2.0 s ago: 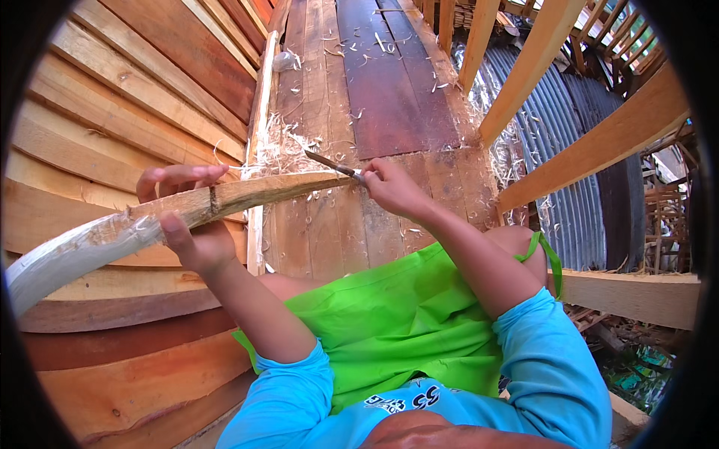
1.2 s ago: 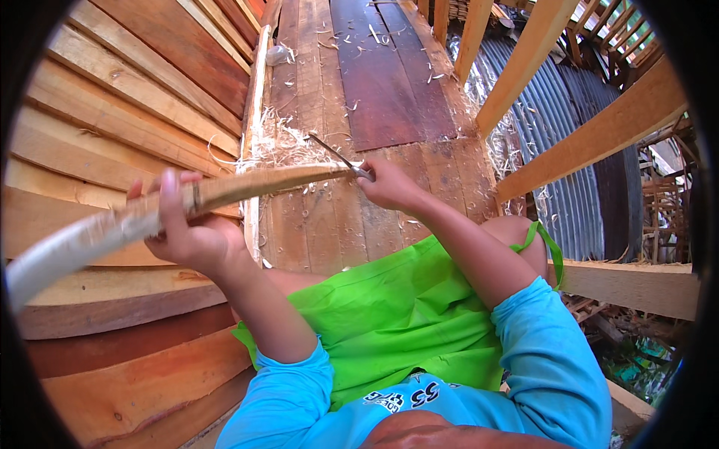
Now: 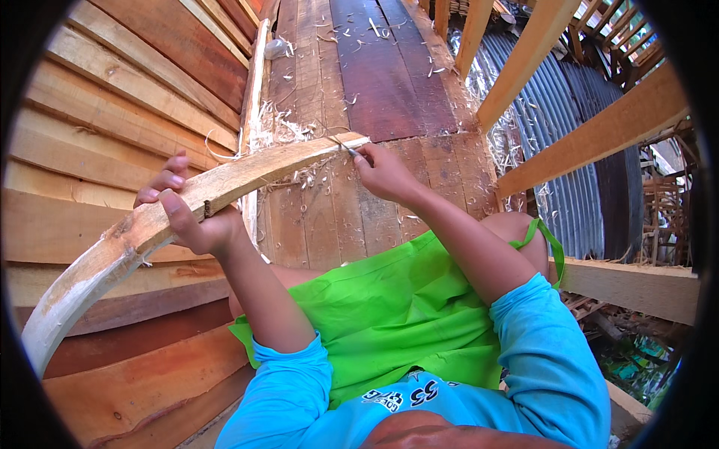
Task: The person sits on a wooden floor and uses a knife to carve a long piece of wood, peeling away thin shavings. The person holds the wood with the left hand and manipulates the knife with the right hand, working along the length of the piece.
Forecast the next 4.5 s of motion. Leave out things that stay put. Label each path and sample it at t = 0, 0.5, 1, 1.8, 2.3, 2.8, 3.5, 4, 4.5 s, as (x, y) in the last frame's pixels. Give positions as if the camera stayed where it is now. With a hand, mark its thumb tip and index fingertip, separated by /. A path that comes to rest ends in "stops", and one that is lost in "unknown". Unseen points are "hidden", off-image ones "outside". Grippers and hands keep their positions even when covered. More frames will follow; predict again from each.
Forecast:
long wooden stick: (199, 194) (196, 201) (192, 202) (196, 202) (201, 203) (205, 202) (216, 201) (208, 205) (203, 208)
carving knife: (349, 150) (333, 151) (351, 161) (335, 157) (342, 151) (345, 148) (361, 142) (335, 149) (322, 154)
left hand: (161, 190)/(154, 187) (164, 201)/(153, 190) (158, 204)/(154, 192) (164, 201)/(162, 197) (173, 200)/(163, 196) (177, 198)/(169, 194) (189, 200)/(172, 193) (183, 200)/(165, 198) (172, 202)/(162, 199)
right hand: (353, 165)/(359, 161) (345, 166)/(350, 171) (363, 177)/(372, 189) (349, 166)/(359, 181) (348, 158)/(355, 166) (352, 160)/(359, 172) (366, 150)/(373, 164) (342, 155)/(351, 164) (335, 162)/(344, 173)

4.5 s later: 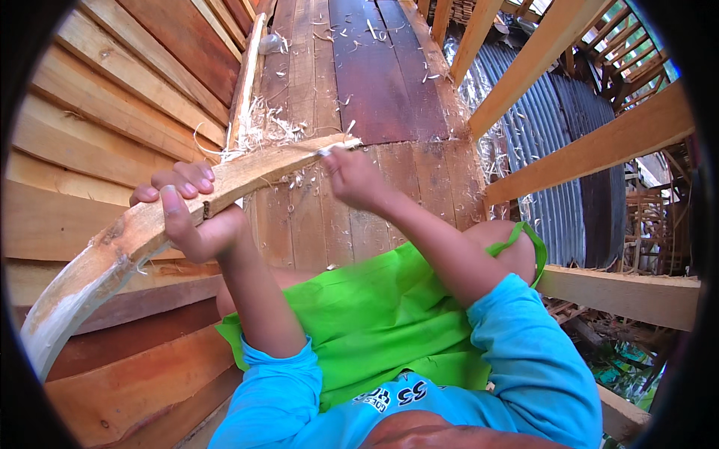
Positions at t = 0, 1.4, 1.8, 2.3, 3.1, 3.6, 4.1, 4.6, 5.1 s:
long wooden stick: (198, 203) (190, 200) (189, 195) (188, 206) (191, 198) (185, 202) (186, 198) (176, 202) (178, 204)
carving knife: (317, 152) (314, 153) (362, 143) (309, 150) (361, 144) (314, 146) (365, 136) (399, 144) (424, 101)
left hand: (164, 195)/(152, 191) (157, 197)/(155, 194) (156, 186)/(157, 188) (152, 199)/(153, 200) (159, 195)/(151, 189) (152, 197)/(146, 193) (151, 192)/(148, 187) (138, 188)/(135, 192) (142, 190)/(139, 197)
right hand: (330, 161)/(337, 173) (329, 164)/(332, 168) (352, 150)/(358, 159) (325, 165)/(332, 175) (367, 158)/(368, 169) (338, 165)/(341, 165) (369, 140)/(380, 145) (398, 153)/(404, 151) (421, 115)/(431, 121)

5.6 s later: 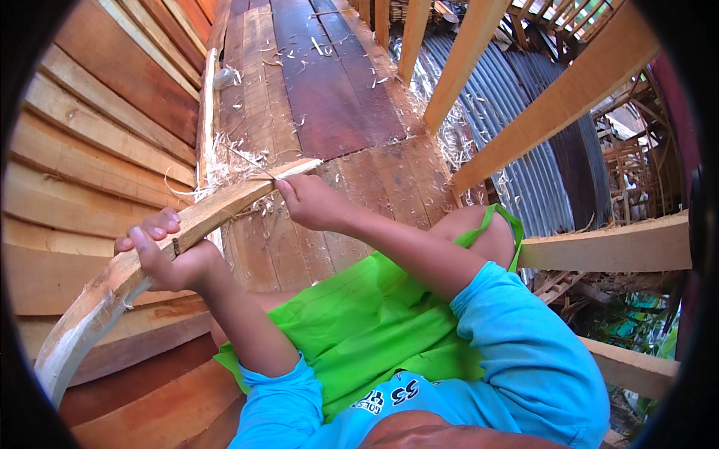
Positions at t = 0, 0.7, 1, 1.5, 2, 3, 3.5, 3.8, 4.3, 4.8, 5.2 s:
long wooden stick: (169, 242) (171, 243) (170, 240) (170, 232) (163, 214) (161, 232) (169, 233) (163, 234) (172, 230) (168, 241) (165, 238)
carving knife: (267, 174) (263, 176) (294, 168) (271, 173) (281, 161) (270, 172) (314, 164) (301, 166) (329, 162) (278, 175) (273, 174)
left hand: (134, 229)/(131, 235) (142, 226)/(134, 234) (140, 225)/(135, 232) (135, 220)/(144, 231) (144, 207)/(133, 204) (137, 224)/(141, 225) (139, 224)/(150, 222) (140, 225)/(145, 223) (146, 232)/(147, 219) (141, 241)/(145, 228) (142, 242)/(145, 229)
right hand: (290, 179)/(297, 191) (282, 182)/(291, 190) (301, 172)/(309, 187) (280, 178)/(289, 189) (292, 170)/(301, 181) (288, 177)/(297, 186) (317, 169)/(325, 174) (306, 173)/(313, 184) (332, 168)/(341, 177) (290, 178)/(302, 186) (292, 178)/(303, 189)

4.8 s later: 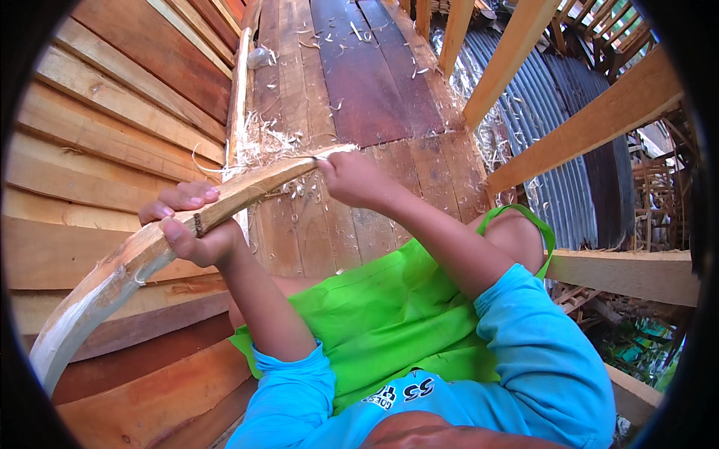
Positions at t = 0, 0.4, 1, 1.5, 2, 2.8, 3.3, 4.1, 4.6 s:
long wooden stick: (191, 220) (188, 217) (180, 216) (175, 223) (178, 216) (180, 220) (181, 213) (205, 206) (184, 213)
carving knife: (311, 157) (306, 156) (342, 151) (299, 164) (345, 149) (314, 158) (351, 153) (360, 155) (316, 158)
left hand: (162, 220)/(167, 206) (163, 221)/(167, 206) (151, 208)/(163, 204) (148, 214)/(165, 214) (149, 208)/(169, 206) (152, 213)/(170, 211) (153, 209)/(167, 203) (175, 211)/(178, 194) (152, 205)/(172, 204)
right hand: (323, 161)/(335, 171) (325, 162)/(335, 173) (344, 156)/(353, 168) (313, 164)/(324, 179) (342, 155)/(350, 166) (322, 163)/(332, 170) (349, 167)/(354, 171) (370, 169)/(371, 171) (324, 163)/(334, 173)

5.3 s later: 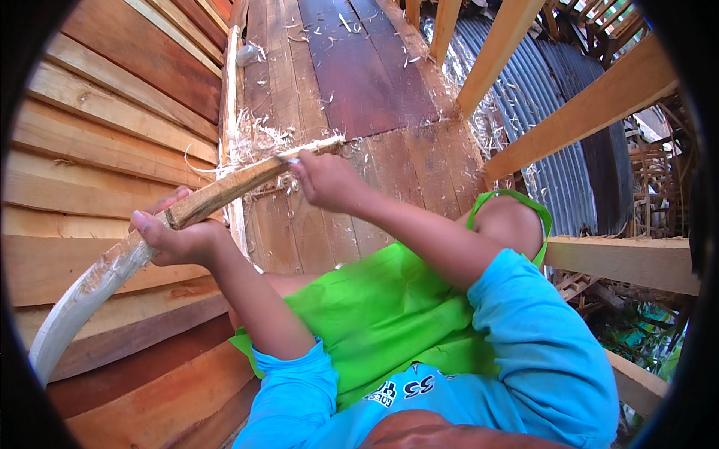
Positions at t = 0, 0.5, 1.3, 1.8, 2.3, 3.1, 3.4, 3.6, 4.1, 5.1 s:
long wooden stick: (165, 220) (162, 221) (171, 212) (172, 218) (172, 223) (170, 212) (182, 204) (184, 204) (193, 201) (132, 261)
carving knife: (285, 159) (294, 153) (342, 144) (316, 151) (318, 147) (343, 142) (345, 141) (344, 140) (354, 142) (346, 122)
left hand: (134, 216)/(164, 209) (132, 216)/(160, 209) (141, 206)/(166, 204) (139, 213)/(168, 207) (142, 218)/(161, 214) (143, 204)/(159, 203) (157, 189)/(156, 193) (156, 189)/(155, 192) (163, 182)/(162, 191) (99, 255)/(120, 249)
right hand: (298, 167)/(311, 172) (307, 163)/(319, 168) (344, 153)/(350, 159) (321, 156)/(329, 159) (337, 175)/(344, 169) (352, 157)/(357, 156) (354, 159)/(356, 154) (355, 157)/(355, 153) (365, 156)/(368, 149) (346, 144)/(343, 137)

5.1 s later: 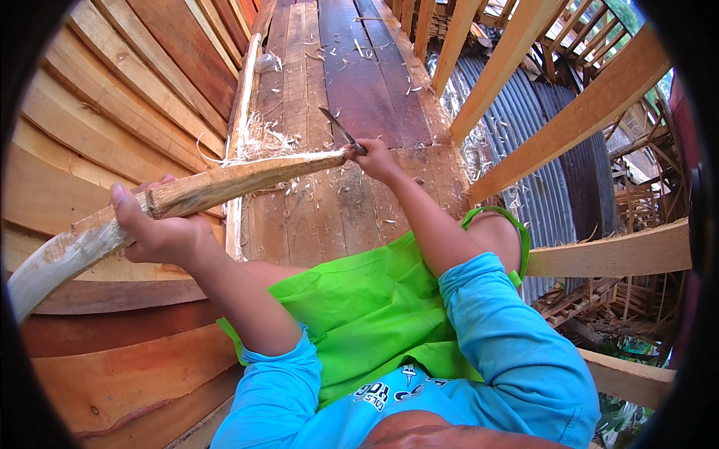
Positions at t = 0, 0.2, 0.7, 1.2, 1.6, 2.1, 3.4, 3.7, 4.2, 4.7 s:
long wooden stick: (146, 204) (151, 201) (149, 205) (135, 215) (137, 216) (134, 220) (127, 231) stops
carving knife: (348, 136) (345, 140) (357, 134) (362, 115) (385, 114) (411, 101) (369, 167) (334, 189) (430, 188) (407, 191)
left hand: (117, 187)/(136, 192) (120, 183)/(139, 189) (117, 185)/(140, 189) (104, 202)/(129, 204) (103, 208)/(133, 204) (103, 210)/(129, 210) (95, 214)/(115, 216) (93, 213)/(108, 213) (87, 213)/(106, 219) (88, 212)/(107, 210)
right hand: (346, 156)/(344, 150) (359, 156)/(352, 150) (358, 159)/(352, 157) (357, 139)/(359, 141) (367, 125)/(366, 130) (389, 105)/(385, 107) (363, 179)/(369, 166) (350, 204)/(345, 194) (408, 208)/(416, 199) (392, 211)/(398, 194)

